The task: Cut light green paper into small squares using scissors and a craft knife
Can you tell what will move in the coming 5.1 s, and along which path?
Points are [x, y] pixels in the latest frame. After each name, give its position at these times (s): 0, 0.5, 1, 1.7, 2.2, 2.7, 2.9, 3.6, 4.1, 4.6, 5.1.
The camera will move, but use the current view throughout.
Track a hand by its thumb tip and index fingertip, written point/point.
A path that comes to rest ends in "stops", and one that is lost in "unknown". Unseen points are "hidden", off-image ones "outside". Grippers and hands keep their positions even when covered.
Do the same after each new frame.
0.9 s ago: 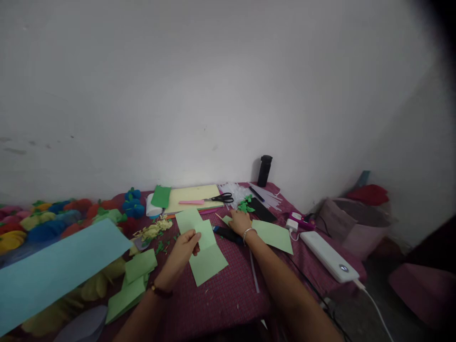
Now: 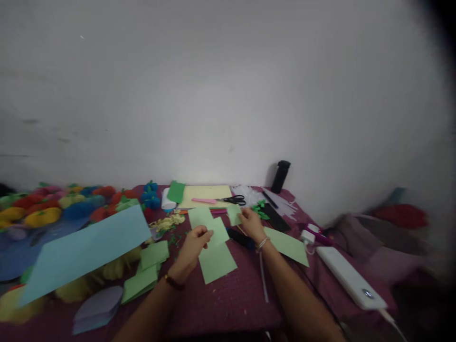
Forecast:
small light green paper square: [217, 233] [215, 233] [178, 248] [160, 251] stops
small light green paper square: [234, 215] [218, 229] [178, 248] [162, 251] [162, 251] [162, 251] [162, 251] [162, 251] [162, 251] hidden hidden
light blue paper sheet: [89, 249] [89, 249] [89, 249] [82, 249] [162, 188] [184, 190] [192, 190] [215, 191] stops
light green paper rectangle: [287, 245] [287, 245] [287, 245] [287, 245] [287, 245] [287, 245] [287, 245] [279, 240] [272, 225] [208, 224] [215, 244]
left hand: [215, 231]/[210, 239] [211, 231]/[210, 235] [228, 311]/[235, 307] [205, 298]/[209, 299] [201, 288]/[207, 293] unknown
right hand: [241, 217]/[238, 218] [223, 227]/[222, 232] [182, 239]/[184, 242] [156, 222]/[157, 231] [190, 195]/[192, 197] unknown

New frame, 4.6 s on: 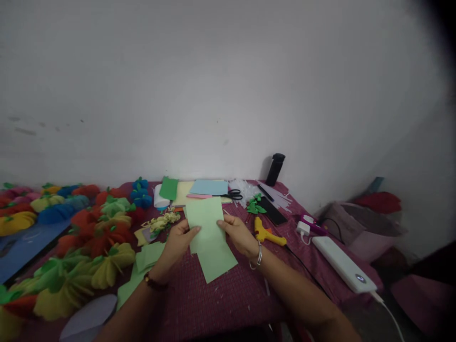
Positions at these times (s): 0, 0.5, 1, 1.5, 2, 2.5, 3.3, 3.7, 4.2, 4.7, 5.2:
light green paper rectangle: [205, 222] [214, 242] [213, 232] [206, 228] [210, 229] [214, 231] [214, 232] stops
left hand: [202, 227]/[203, 222] [202, 234]/[202, 224] [204, 235]/[209, 233] [199, 228]/[201, 228] [200, 229]/[200, 232] [202, 233]/[203, 238] [201, 230]/[196, 239] [200, 232]/[196, 241] stops
right hand: [218, 223]/[212, 225] [221, 228]/[219, 227] [223, 228]/[221, 223] [222, 226]/[220, 226] [224, 224]/[223, 228] [227, 223]/[227, 229] [226, 224]/[231, 230] [227, 224]/[232, 229] [231, 221]/[234, 226] [231, 220]/[235, 225] [230, 221]/[231, 222]

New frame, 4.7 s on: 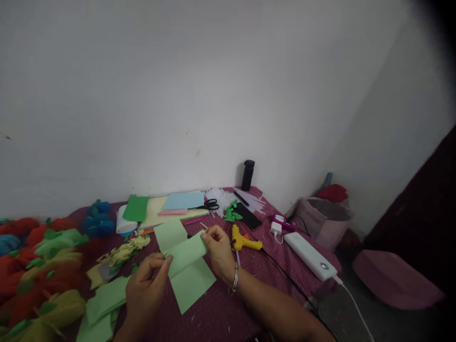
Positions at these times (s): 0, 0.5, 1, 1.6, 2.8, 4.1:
light green paper rectangle: [186, 254] [186, 254] [187, 254] [186, 253] [190, 280] [185, 261]
left hand: [170, 259]/[166, 268] [170, 259]/[166, 269] [170, 255]/[166, 267] [169, 254]/[165, 268] [191, 266]/[188, 279] [180, 256]/[179, 267]
right hand: [203, 235]/[208, 239] [202, 236]/[204, 237] [202, 236]/[203, 237] [201, 237]/[204, 237] [189, 251]/[193, 254] [183, 258]/[180, 255]

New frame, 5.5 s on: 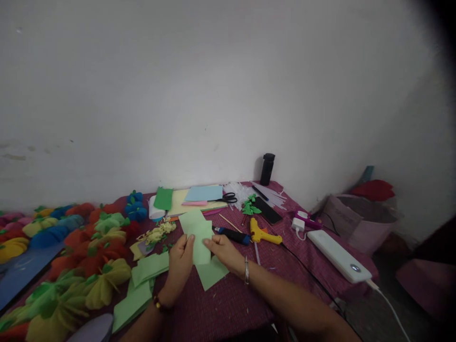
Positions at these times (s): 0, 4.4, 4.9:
light green paper rectangle: [202, 242] [165, 229] [179, 227]
blue and black craft knife: [233, 235] [203, 242] [214, 233]
left hand: [196, 236]/[197, 243] [168, 229]/[167, 226] [181, 233]/[178, 235]
right hand: [204, 240]/[207, 252] [216, 250]/[205, 237] [222, 240]/[213, 227]

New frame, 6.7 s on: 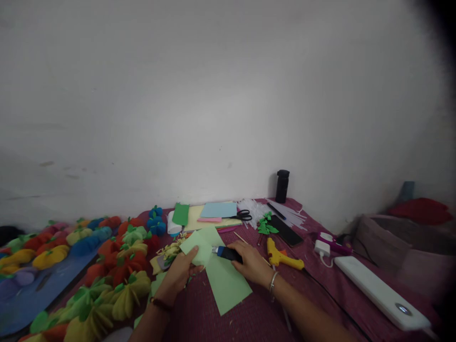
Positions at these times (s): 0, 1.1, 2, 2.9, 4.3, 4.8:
light green paper rectangle: hidden [203, 254] [211, 260] [210, 252] [220, 261] [222, 260]
blue and black craft knife: [228, 253] [229, 250] [235, 235] [256, 254] stops
right hand: [236, 262]/[226, 249] [236, 260]/[227, 247] [239, 249]/[234, 236] [229, 259]/[222, 251] unknown

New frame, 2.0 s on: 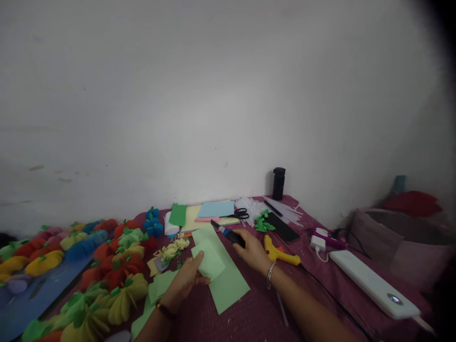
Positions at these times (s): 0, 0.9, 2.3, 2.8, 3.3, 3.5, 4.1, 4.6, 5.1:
light green paper rectangle: [208, 260] [207, 252] [217, 261] [219, 259] [214, 257] [213, 251] [213, 262] stops
blue and black craft knife: [231, 235] [251, 253] stops
left hand: [206, 252]/[209, 259] [216, 262]/[216, 253] [206, 256]/[208, 242] [208, 258]/[212, 242] [206, 256]/[207, 259] [205, 252]/[204, 251] [214, 259]/[213, 258] [217, 258]/[220, 254] [212, 257]/[219, 254]
right hand: [236, 247]/[231, 235] [225, 259]/[219, 251] unknown

